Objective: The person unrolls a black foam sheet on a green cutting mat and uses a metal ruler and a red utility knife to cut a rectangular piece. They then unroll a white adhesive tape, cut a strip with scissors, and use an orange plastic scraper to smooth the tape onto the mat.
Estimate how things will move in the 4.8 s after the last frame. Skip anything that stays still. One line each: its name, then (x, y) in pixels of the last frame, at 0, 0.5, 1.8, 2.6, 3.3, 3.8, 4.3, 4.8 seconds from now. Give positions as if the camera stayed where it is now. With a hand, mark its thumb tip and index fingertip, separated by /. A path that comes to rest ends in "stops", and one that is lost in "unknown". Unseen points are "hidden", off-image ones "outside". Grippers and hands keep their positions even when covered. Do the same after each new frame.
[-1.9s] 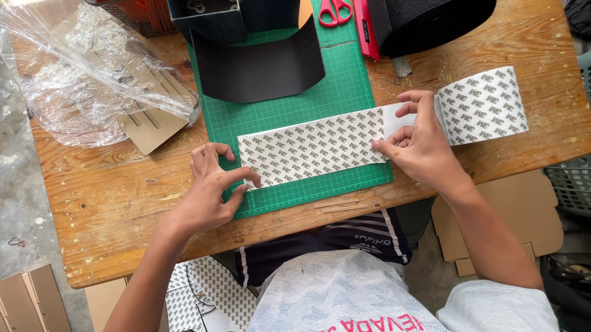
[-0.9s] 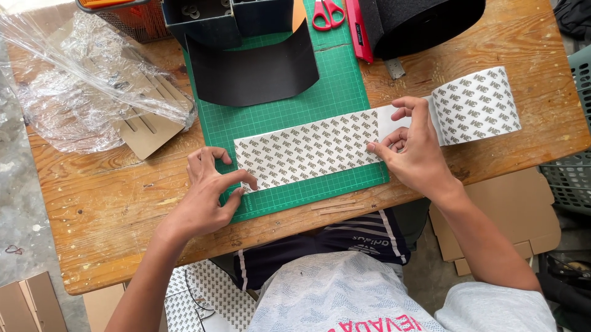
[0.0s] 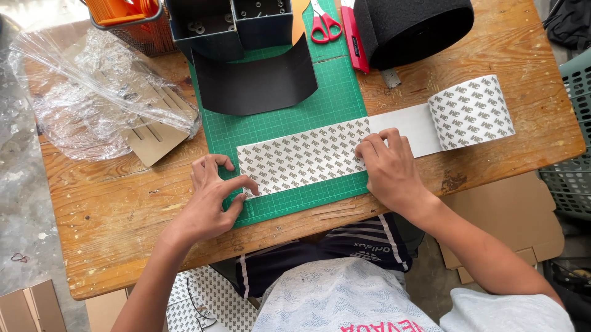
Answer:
orange plastic scraper: (298, 18) (298, 18) (298, 18) (299, 20) (285, 189) (220, 219) (199, 188) (244, 215)
left hand: (244, 198)/(255, 194) (244, 199)/(256, 195) (246, 201)/(253, 189) (243, 200)/(251, 188) (273, 224)/(275, 207) (315, 245)/(291, 203) (325, 246)/(282, 207) (310, 236)/(287, 207)
right hand: (375, 154)/(362, 157) (374, 154)/(361, 123) (319, 34)/(316, 36) (310, 23)/(314, 14) (331, 162)/(320, 154) (261, 204)/(262, 200) (251, 172)/(250, 171) (292, 196)/(286, 192)

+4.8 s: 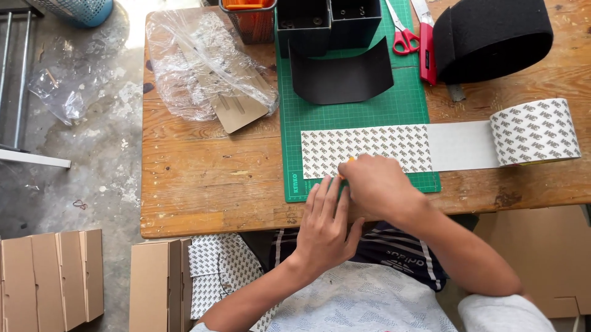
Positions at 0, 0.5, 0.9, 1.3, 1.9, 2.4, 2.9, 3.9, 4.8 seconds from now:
orange plastic scraper: (350, 161) (322, 158) (301, 133) (350, 149) (342, 140) (335, 132) (367, 155) (389, 159) (350, 127)
left hand: (364, 219)/(347, 189) (360, 216)/(347, 181) (360, 215)/(344, 185) (359, 206)/(344, 181) (363, 197)/(351, 188) (360, 189)/(349, 184) (383, 198)/(371, 175) (412, 213)/(383, 174) (413, 207)/(384, 167)
right hand: (351, 181)/(344, 178) (338, 165)/(333, 162) (310, 136)/(311, 131) (354, 155)/(351, 155) (345, 155)/(342, 158) (346, 135)/(341, 136) (381, 170)/(376, 172) (396, 168)/(385, 167) (361, 131)/(354, 130)

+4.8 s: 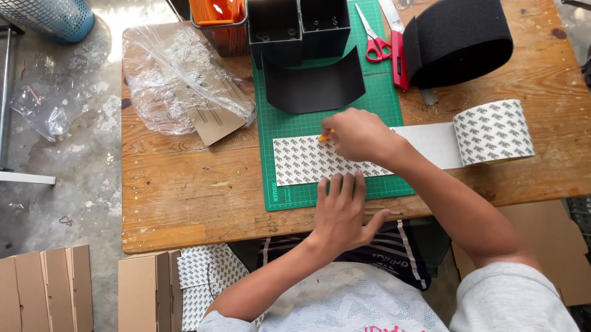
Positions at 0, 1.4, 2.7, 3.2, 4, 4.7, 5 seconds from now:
orange plastic scraper: (325, 136) (360, 165) (322, 156) (291, 125) (368, 158) (380, 156) (362, 146)
left hand: (388, 213)/(359, 174) (392, 220)/(369, 185) (367, 223)/(345, 181) (367, 219)/(343, 182) (395, 203)/(376, 175) (395, 200)/(376, 168) (395, 201)/(376, 170)
right hand: (336, 139)/(330, 138) (367, 178)/(357, 175) (338, 163)/(333, 160) (300, 129)/(295, 128) (377, 163)/(372, 163) (388, 166)/(384, 165) (373, 151)/(371, 150)

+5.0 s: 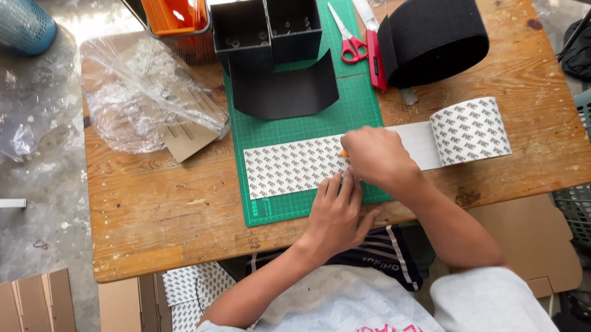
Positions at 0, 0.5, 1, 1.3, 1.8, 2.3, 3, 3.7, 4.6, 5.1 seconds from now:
orange plastic scraper: (344, 153) (343, 141) (369, 153) (354, 154) (367, 170) (309, 181) (271, 184) (283, 178) (308, 180) (258, 207)
left hand: (379, 212)/(358, 180) (370, 203)/(354, 174) (349, 186)/(332, 165) (326, 191)/(319, 167) (289, 190)/(285, 175) (318, 228)/(300, 197) (335, 241)/(308, 202) (378, 207)/(346, 179) (375, 212)/(346, 179) (376, 215)/(350, 198)
right hand: (355, 158)/(353, 157) (350, 147)/(345, 146) (375, 161)/(373, 159) (361, 165)/(359, 164) (371, 181)/(370, 177) (317, 193)/(311, 187) (274, 185)/(273, 187) (296, 188)/(299, 188) (314, 185)/(312, 188) (262, 208)/(260, 210)

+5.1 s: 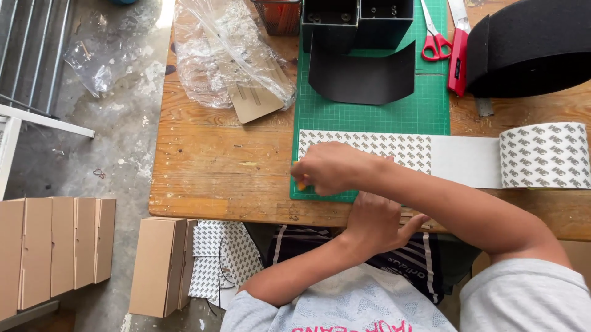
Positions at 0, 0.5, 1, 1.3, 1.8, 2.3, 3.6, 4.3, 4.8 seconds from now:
orange plastic scraper: (301, 183) (358, 161) (331, 178) (327, 167) (352, 172) (337, 175) (396, 180) (416, 143) (424, 173)
left hand: (421, 216)/(395, 194) (420, 215)/(405, 179) (420, 224)/(398, 189) (424, 221)/(400, 181) (445, 224)/(421, 188) (445, 233)/(418, 204) (379, 181)/(389, 145) (400, 182)/(398, 151) (396, 182)/(396, 155)
right hand: (304, 184)/(302, 185) (364, 171)/(355, 172) (341, 186)/(339, 186) (334, 179)/(329, 179) (367, 180)/(363, 181) (351, 183)/(351, 185) (407, 196)/(398, 186) (427, 157)/(420, 149) (441, 185)/(434, 183)

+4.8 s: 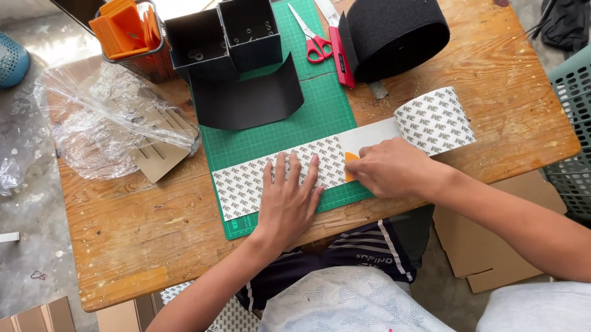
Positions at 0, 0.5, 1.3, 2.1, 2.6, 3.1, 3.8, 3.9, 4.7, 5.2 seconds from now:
orange plastic scraper: (351, 166) (353, 169) (338, 136) (267, 136) (267, 136) (256, 101) (285, 28) stops
black foam roll: (394, 38) (394, 38) (394, 38) (394, 38) (394, 38) (394, 38) (394, 38) (383, 35) (407, 23) (417, 21)
left hand: (321, 188)/(315, 161) (321, 190)/(316, 160) (325, 186)/(313, 163) (329, 167)/(338, 162) (334, 175)/(341, 165) (326, 174)/(334, 168) (326, 174)/(338, 160) stops
right hand: (362, 176)/(358, 176) (363, 175)/(357, 175) (347, 141)/(334, 136) (412, 126)/(469, 90) (305, 142)/(308, 124) (278, 109)/(278, 106) (335, 25)/outside (347, 36)/outside (382, 4)/outside (376, 38)/outside

